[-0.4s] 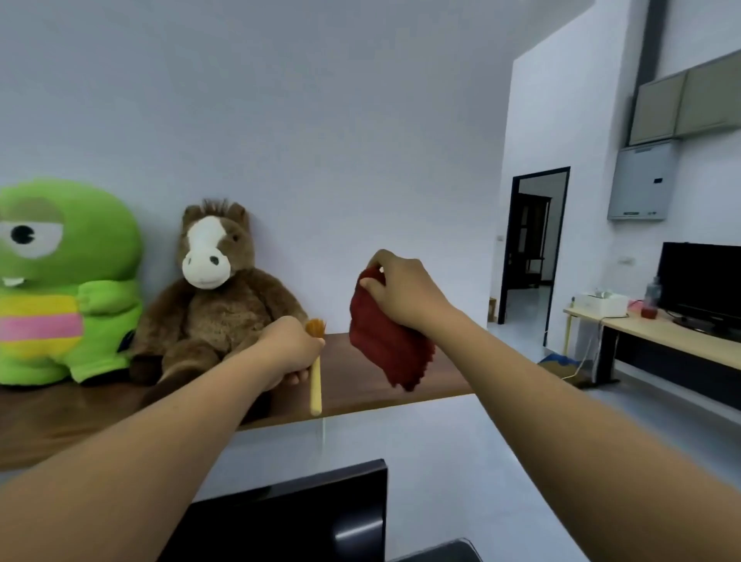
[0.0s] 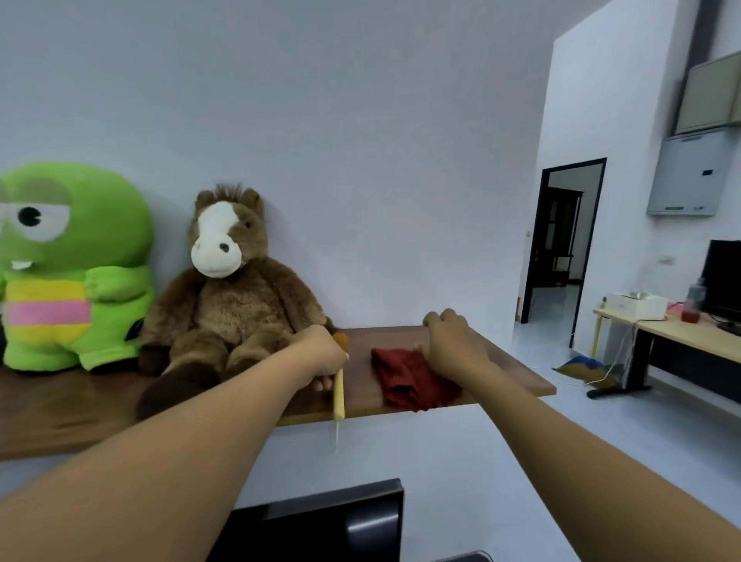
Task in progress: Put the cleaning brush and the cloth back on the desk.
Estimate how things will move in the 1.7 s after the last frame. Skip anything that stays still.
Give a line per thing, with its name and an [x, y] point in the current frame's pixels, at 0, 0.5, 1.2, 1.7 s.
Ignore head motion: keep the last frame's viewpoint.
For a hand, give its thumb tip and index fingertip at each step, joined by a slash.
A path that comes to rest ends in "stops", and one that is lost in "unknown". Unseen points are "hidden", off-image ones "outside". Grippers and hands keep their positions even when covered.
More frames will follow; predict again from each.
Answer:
yellow-handled cleaning brush: [339, 378] [344, 385] [347, 392] [348, 394]
dark red cloth: [413, 378] [396, 363] [397, 379] [394, 377]
left hand: [343, 352]/[328, 369] [350, 354]/[335, 375] [381, 383]/[365, 385] [375, 359]/[345, 333]
right hand: [419, 340]/[429, 325] [362, 374]/[364, 358] [403, 365]/[403, 366] [401, 359]/[406, 344]

